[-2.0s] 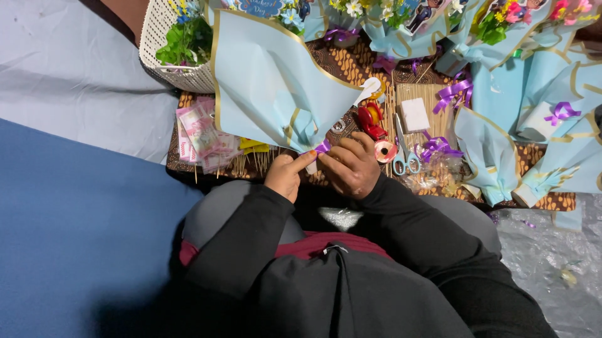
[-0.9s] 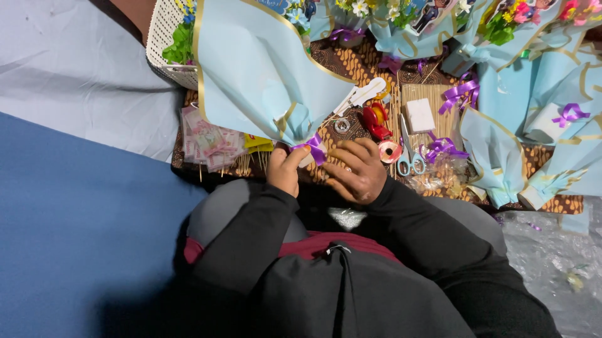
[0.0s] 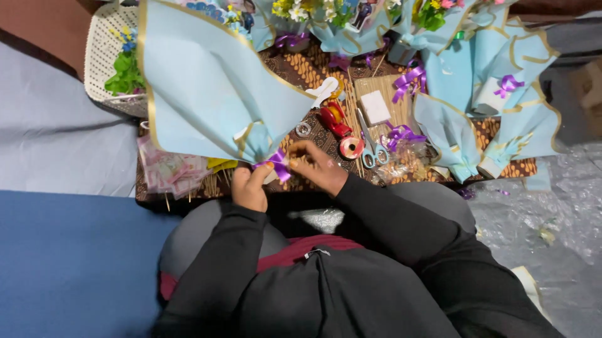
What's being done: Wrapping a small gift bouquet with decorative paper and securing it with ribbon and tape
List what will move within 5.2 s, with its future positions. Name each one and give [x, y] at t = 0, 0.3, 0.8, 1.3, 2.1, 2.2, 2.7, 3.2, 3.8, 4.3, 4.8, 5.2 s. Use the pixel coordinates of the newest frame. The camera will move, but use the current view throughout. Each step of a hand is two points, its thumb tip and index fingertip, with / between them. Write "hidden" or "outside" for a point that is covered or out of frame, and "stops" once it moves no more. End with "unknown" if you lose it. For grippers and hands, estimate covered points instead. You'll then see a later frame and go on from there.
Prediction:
light blue paper bouquet wrap with purple ribbon: [221, 89] [201, 96] [243, 92] [189, 102] [166, 104] [168, 103] [150, 102] [156, 106] [162, 107] [206, 88] [235, 95] [239, 97]
red tape dispenser: [333, 118] [333, 118] [334, 116] [288, 171] [267, 181] [268, 181] [257, 181] [250, 186] [250, 184] [302, 143] [321, 129] [321, 129]
left hand: [272, 164]/[265, 155] [255, 164]/[246, 156] [275, 167]/[273, 162] [260, 146]/[253, 144] [262, 155]/[251, 150] [262, 154]/[253, 150] [249, 153]/[237, 143] [220, 149]/[218, 151] [234, 149]/[231, 149] [253, 152]/[246, 151] [260, 149]/[271, 148] [268, 155]/[280, 148]
right hand: [288, 165]/[288, 150] [407, 120]/[409, 114] [329, 128]/[348, 110] [291, 184]/[296, 160] [287, 191]/[283, 178] [287, 190]/[284, 178] [288, 193]/[292, 191] [287, 195]/[288, 192] [285, 195]/[281, 168] [321, 142]/[323, 116] [321, 157]/[320, 151] [308, 169]/[309, 164]

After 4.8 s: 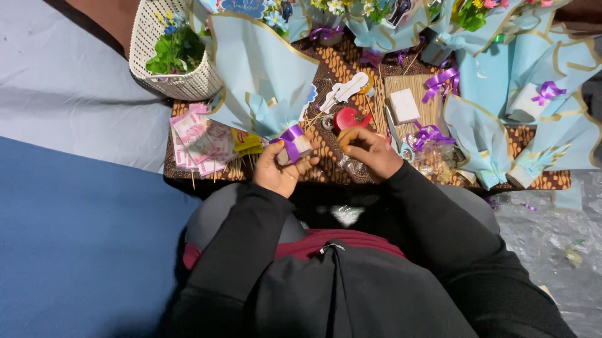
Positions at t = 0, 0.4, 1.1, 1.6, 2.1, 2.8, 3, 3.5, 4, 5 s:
light blue paper bouquet wrap with purple ribbon: [264, 83] [268, 85] [264, 90] [270, 99] [273, 78] [285, 80] [288, 81] [288, 82] [288, 81] [283, 80]
left hand: [284, 139]/[295, 138] [290, 146]/[302, 140] [284, 145]/[296, 143] [279, 147]/[296, 144] [309, 163]/[302, 147] [320, 166]/[316, 152] [321, 167]/[315, 150] [320, 166]/[314, 148] [322, 172]/[316, 152] [324, 169]/[316, 141]
right hand: [343, 153]/[342, 147] [330, 163]/[331, 158] [335, 165]/[335, 134] [328, 166]/[327, 153] [353, 160]/[355, 161] [336, 176]/[339, 173] [333, 172]/[339, 168] [332, 168]/[339, 166] [330, 168]/[337, 164] [322, 163]/[337, 163]

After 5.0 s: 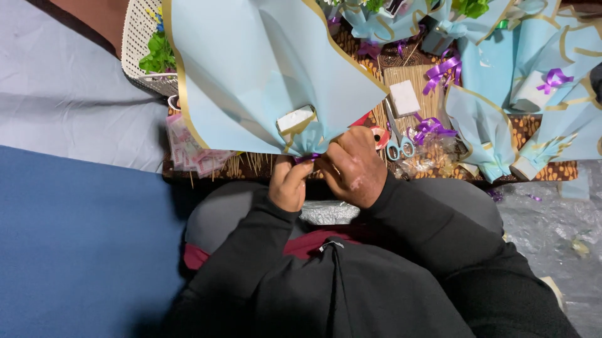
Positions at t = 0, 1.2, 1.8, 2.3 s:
light blue paper bouquet wrap with purple ribbon: [271, 77] [273, 74] [297, 80] [294, 78]
left hand: [318, 166]/[308, 138] [301, 155]/[294, 161] [309, 151]/[296, 144] [311, 163]/[305, 148]
right hand: [314, 161]/[329, 160] [316, 154]/[324, 142] [328, 153]/[328, 144] [316, 159]/[323, 150]

